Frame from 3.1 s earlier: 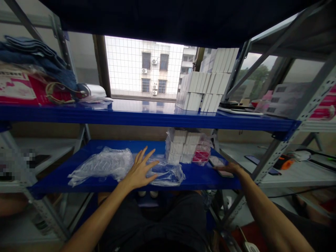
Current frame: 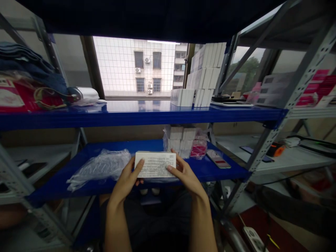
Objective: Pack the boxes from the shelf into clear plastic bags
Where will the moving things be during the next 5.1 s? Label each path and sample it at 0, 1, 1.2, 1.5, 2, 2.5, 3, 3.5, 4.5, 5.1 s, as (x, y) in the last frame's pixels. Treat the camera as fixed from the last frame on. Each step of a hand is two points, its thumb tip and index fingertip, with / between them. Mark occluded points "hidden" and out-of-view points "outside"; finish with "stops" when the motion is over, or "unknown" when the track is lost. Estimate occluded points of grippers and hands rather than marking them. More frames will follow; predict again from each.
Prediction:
stack of white boxes: (155, 165) (163, 156) (161, 160) (160, 165) stops
clear plastic bag: (158, 180) (158, 180) (158, 180) (158, 180) (157, 174) (150, 175) (141, 175) (145, 173) (152, 175) (149, 172)
left hand: (145, 160)/(146, 157) (155, 166)/(146, 149) (158, 163)/(150, 151) (152, 162)/(149, 158) (146, 163)/(148, 161) (144, 163)/(143, 158) (135, 165)/(135, 162) (143, 173)/(142, 173) (164, 164)/(165, 162) (159, 160)/(161, 167)
right hand: (168, 167)/(169, 149) (170, 167)/(177, 148) (167, 168)/(175, 151) (168, 170)/(171, 158) (178, 161)/(175, 165) (174, 160)/(175, 146) (171, 161)/(173, 145) (170, 161)/(172, 145) (154, 173)/(151, 162) (163, 162)/(163, 161)

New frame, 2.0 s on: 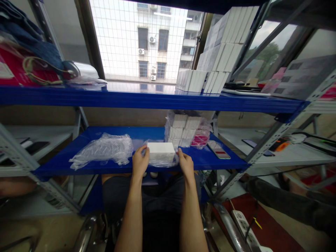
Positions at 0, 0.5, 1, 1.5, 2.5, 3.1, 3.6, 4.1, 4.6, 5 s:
clear plastic bag: (162, 158) (160, 156) (153, 154) (154, 155) (166, 157) (163, 155) (162, 155) stops
left hand: (147, 147)/(149, 146) (145, 148)/(144, 143) (136, 149)/(136, 146) (143, 157)/(142, 157) (165, 150)/(166, 148) (160, 145)/(163, 152) (162, 151)/(164, 148) (157, 150)/(159, 150) (157, 148)/(159, 147) (148, 145)/(148, 145)
right hand: (179, 148)/(176, 152) (176, 146)/(179, 133) (173, 147)/(176, 131) (172, 147)/(176, 132) (155, 157)/(153, 147) (165, 148)/(165, 146) (162, 153)/(162, 146) (162, 151)/(157, 145) (162, 146)/(160, 147) (173, 146)/(170, 147)

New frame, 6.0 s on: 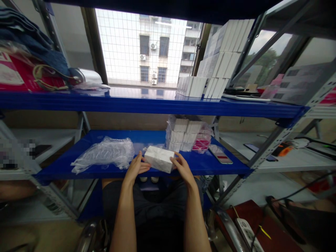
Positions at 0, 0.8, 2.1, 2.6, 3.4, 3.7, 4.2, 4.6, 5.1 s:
stack of white boxes: (159, 159) (162, 142) (164, 138) stops
clear plastic bag: (159, 159) (162, 141) (164, 137) stops
clear plastic bag: hidden hidden (121, 152) (164, 160) (168, 156) (167, 154) (163, 162) (162, 159) (165, 156)
left hand: (143, 151)/(146, 160) (162, 151)/(158, 143) (122, 149)/(125, 142) (142, 162)/(146, 140) (138, 151)/(139, 141) (138, 153)/(139, 137) (142, 173)/(144, 151) (147, 166)/(146, 155) (149, 162)/(150, 151)
right hand: (171, 157)/(172, 153) (166, 154)/(167, 149) (156, 146)/(147, 142) (178, 161)/(173, 158) (183, 159)/(174, 146) (176, 158)/(173, 142) (174, 172)/(175, 155) (174, 170)/(172, 154) (174, 159)/(172, 151)

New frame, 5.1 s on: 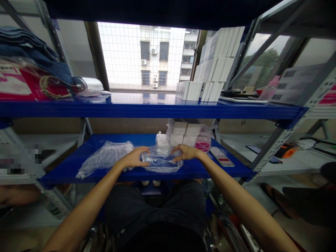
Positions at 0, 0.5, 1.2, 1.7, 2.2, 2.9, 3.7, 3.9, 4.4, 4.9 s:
stack of white boxes: (189, 91) (189, 91) (187, 91) (175, 92) (181, 91) (159, 155) (159, 158) (159, 157) (159, 157) (155, 159)
clear plastic bag: (161, 160) (160, 168) stops
left hand: (149, 166)/(150, 155) (155, 159)/(156, 153) (178, 91)/(178, 87) (167, 74)/(162, 75) (178, 70)/(163, 56) (145, 156)/(143, 139) (151, 160)/(145, 143) (149, 161)/(144, 142) (147, 150)/(151, 154) (147, 153)/(141, 141)
right hand: (174, 162)/(172, 154) (176, 162)/(170, 152) (188, 74)/(191, 70) (181, 86)/(182, 80) (186, 90)/(202, 71) (162, 172)/(173, 142) (164, 173)/(173, 141) (167, 167)/(174, 142) (173, 151)/(169, 157) (168, 172)/(171, 149)

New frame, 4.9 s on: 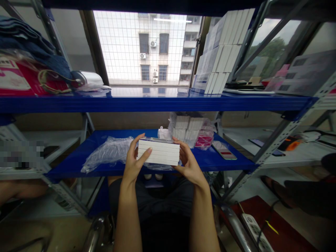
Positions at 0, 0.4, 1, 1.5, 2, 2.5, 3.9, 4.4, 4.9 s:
stack of white boxes: (159, 153) (164, 149) (167, 166) stops
clear plastic bag: (160, 167) (160, 167) (164, 160) (165, 155) (166, 154) (168, 154) (163, 162) stops
left hand: (150, 147)/(144, 135) (152, 145)/(149, 141) (146, 149)/(147, 149) (147, 145)/(148, 142) (153, 144)/(145, 138) (157, 145)/(157, 145) (167, 149)/(171, 155) (168, 151)/(167, 149) (172, 158)/(173, 158)
right hand: (171, 166)/(174, 143) (174, 158)/(177, 140) (182, 154)/(181, 154) (183, 148)/(184, 138) (181, 151)/(183, 147) (186, 147)/(191, 144) (170, 149)/(170, 151) (168, 158)/(170, 163) (171, 155)/(168, 149)

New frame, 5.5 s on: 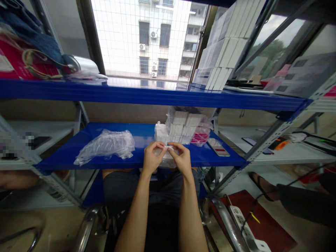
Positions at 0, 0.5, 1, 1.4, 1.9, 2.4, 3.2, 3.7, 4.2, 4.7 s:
stack of white boxes: (166, 160) (166, 160) (166, 160) (166, 160) (166, 160) (162, 154) (158, 155) (166, 120) (164, 123) (163, 121)
clear plastic bag: (166, 157) (166, 156) (163, 157) (164, 157) (165, 156) (161, 154) (158, 155) (166, 119) (164, 122) (162, 120)
left hand: (167, 147)/(164, 150) (164, 143)/(159, 146) (165, 145)/(161, 146) (166, 148)/(164, 149) (161, 144)/(159, 147) (150, 145)/(148, 148) (145, 144)/(146, 151) (159, 122)/(161, 120) (164, 132)/(163, 127) (114, 146)/(116, 142)
right hand: (168, 148)/(168, 145) (169, 144)/(169, 148) (164, 150)/(166, 145) (167, 149)/(162, 142) (169, 145)/(168, 146) (173, 147)/(175, 150) (164, 163)/(168, 153) (159, 125)/(171, 123) (165, 133)/(174, 126) (128, 149)/(128, 148)

